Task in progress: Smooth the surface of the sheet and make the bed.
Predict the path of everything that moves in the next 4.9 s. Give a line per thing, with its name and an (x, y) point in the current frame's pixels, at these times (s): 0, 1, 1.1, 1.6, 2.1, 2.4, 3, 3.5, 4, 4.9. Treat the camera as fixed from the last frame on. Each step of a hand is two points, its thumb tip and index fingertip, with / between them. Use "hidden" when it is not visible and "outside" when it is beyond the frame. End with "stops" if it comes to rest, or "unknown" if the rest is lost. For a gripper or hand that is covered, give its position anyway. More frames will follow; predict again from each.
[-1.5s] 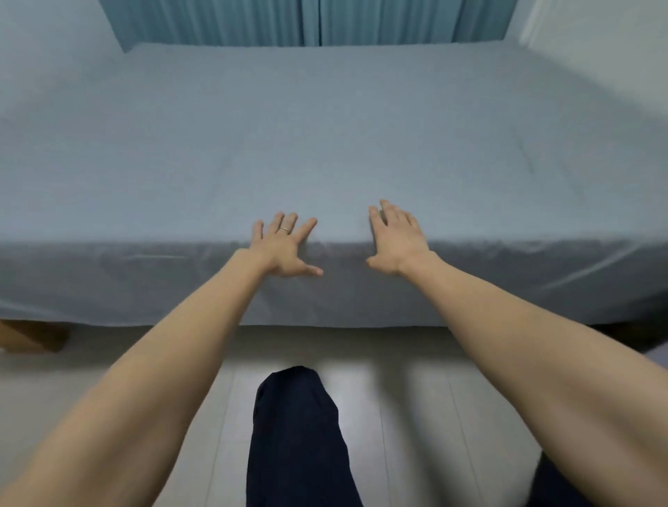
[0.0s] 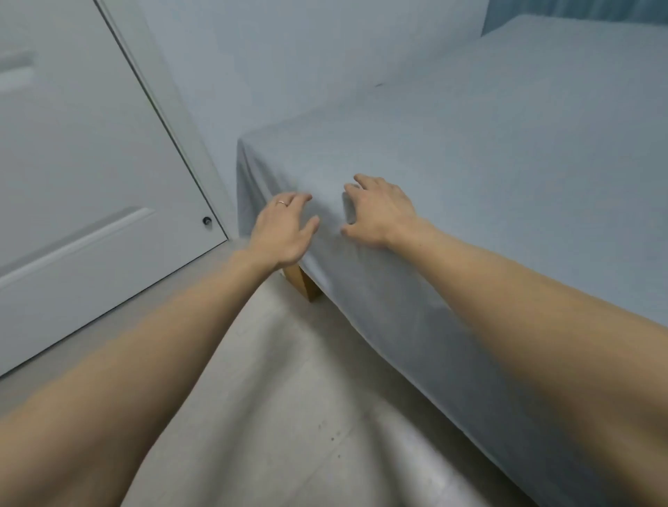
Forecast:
grey-blue bed sheet: (532, 172) (430, 125) (430, 133) (437, 145) (449, 147) (481, 155) (479, 155) (541, 167) (553, 172) (493, 161)
left hand: (315, 214)/(306, 192) (278, 138)/(288, 129) (276, 138)/(291, 130) (256, 143)/(271, 131) (246, 146)/(255, 140) (269, 145)/(282, 133) (261, 142)/(275, 135) (298, 173)/(326, 157) (297, 173)/(324, 157) (251, 154)/(267, 133)
right hand: (344, 227)/(349, 188) (260, 160)/(285, 137) (252, 167)/(277, 131) (245, 173)/(272, 135) (238, 182)/(257, 137) (251, 184)/(282, 142) (245, 181)/(271, 136) (293, 217)/(328, 173) (290, 225)/(322, 176) (249, 194)/(273, 146)

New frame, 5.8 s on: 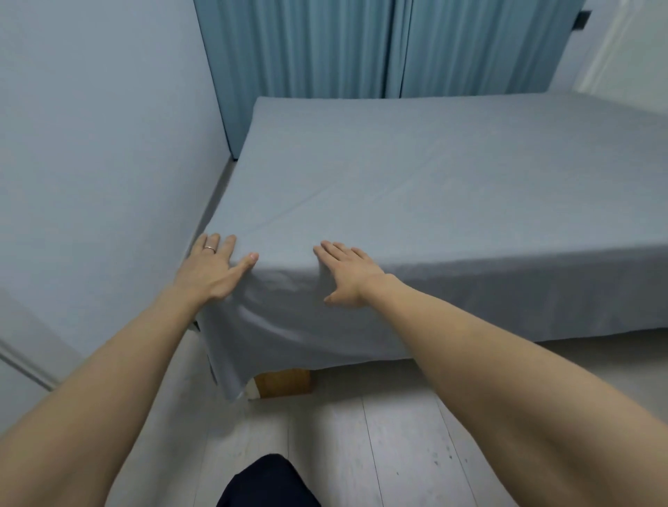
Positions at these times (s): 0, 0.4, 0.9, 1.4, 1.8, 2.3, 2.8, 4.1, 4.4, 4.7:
grey-blue bed sheet: (428, 178) (441, 174) (441, 174) (453, 177) (454, 179) (439, 179) (400, 184) (376, 188) stops
left hand: (253, 255)/(229, 235) (337, 253)/(326, 231) (434, 265)/(421, 246) (406, 274)/(401, 238) (406, 274)/(400, 237) (344, 301)/(334, 242) (243, 310)/(229, 244) (201, 263)/(217, 262) (176, 249)/(187, 258) (252, 254)/(239, 232)
right hand: (324, 297)/(318, 241) (352, 284)/(358, 230) (497, 280)/(505, 248) (453, 287)/(448, 243) (455, 291)/(448, 247) (395, 296)/(386, 241) (268, 316)/(253, 248) (256, 309)/(234, 246) (256, 310)/(233, 246) (255, 308)/(236, 239)

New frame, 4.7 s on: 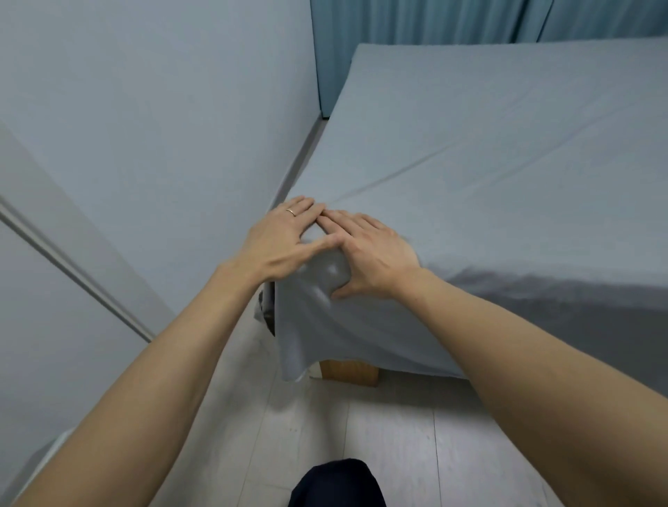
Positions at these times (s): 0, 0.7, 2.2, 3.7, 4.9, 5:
grey-blue bed sheet: (501, 157) (530, 167) (466, 104) (490, 35) (470, 0) (470, 0)
left hand: (339, 233)/(325, 202) (376, 202)/(360, 184) (366, 153)/(360, 142) (384, 112)/(383, 110) (394, 63)/(391, 64) (395, 50)/(393, 50)
right hand: (333, 297)/(321, 211) (380, 228)/(392, 201) (405, 163)/(419, 150) (450, 124)/(468, 121) (417, 53)/(434, 51) (416, 35)/(433, 34)

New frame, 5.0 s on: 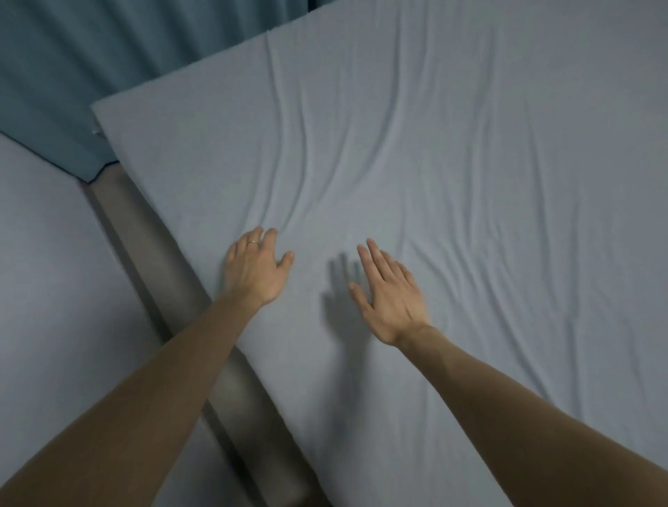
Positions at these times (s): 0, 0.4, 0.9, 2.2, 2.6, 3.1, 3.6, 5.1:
grey-blue bed sheet: (449, 220) (449, 220) (346, 128) (301, 111) (498, 189) stops
left hand: (287, 252)/(269, 230) (259, 226)/(238, 197) (182, 138)/(175, 117) (132, 106)/(117, 95) (215, 94)/(219, 80) (521, 67)/(502, 24) outside outside
right hand: (354, 281)/(365, 243) (333, 247)/(349, 200) (202, 164)/(211, 135) (143, 132)/(151, 110) (247, 89)/(264, 71) outside unknown

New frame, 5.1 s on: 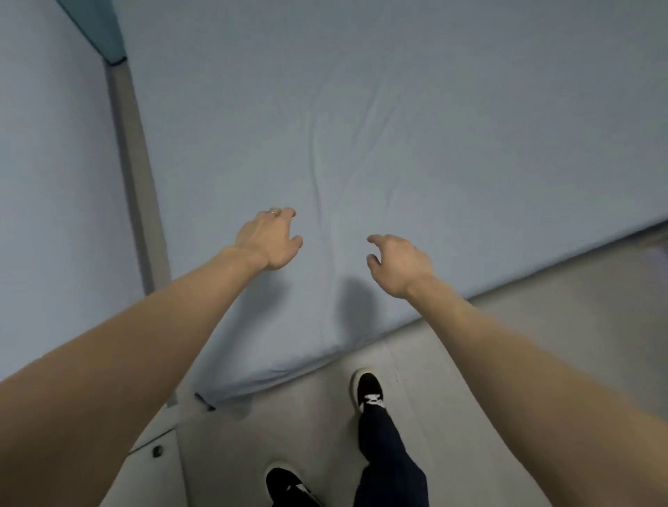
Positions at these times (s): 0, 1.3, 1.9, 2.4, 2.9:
grey-blue bed sheet: (397, 146) (354, 166) (358, 155) (358, 155) (454, 185)
left hand: (298, 234)/(290, 209) (281, 190)/(264, 176) (308, 190)/(296, 177) (418, 220)/(404, 201) (486, 304)/(474, 269)
right hand: (372, 252)/(371, 233) (335, 186)/(335, 165) (352, 193)/(354, 172) (469, 212)/(464, 195) (522, 293)/(515, 259)

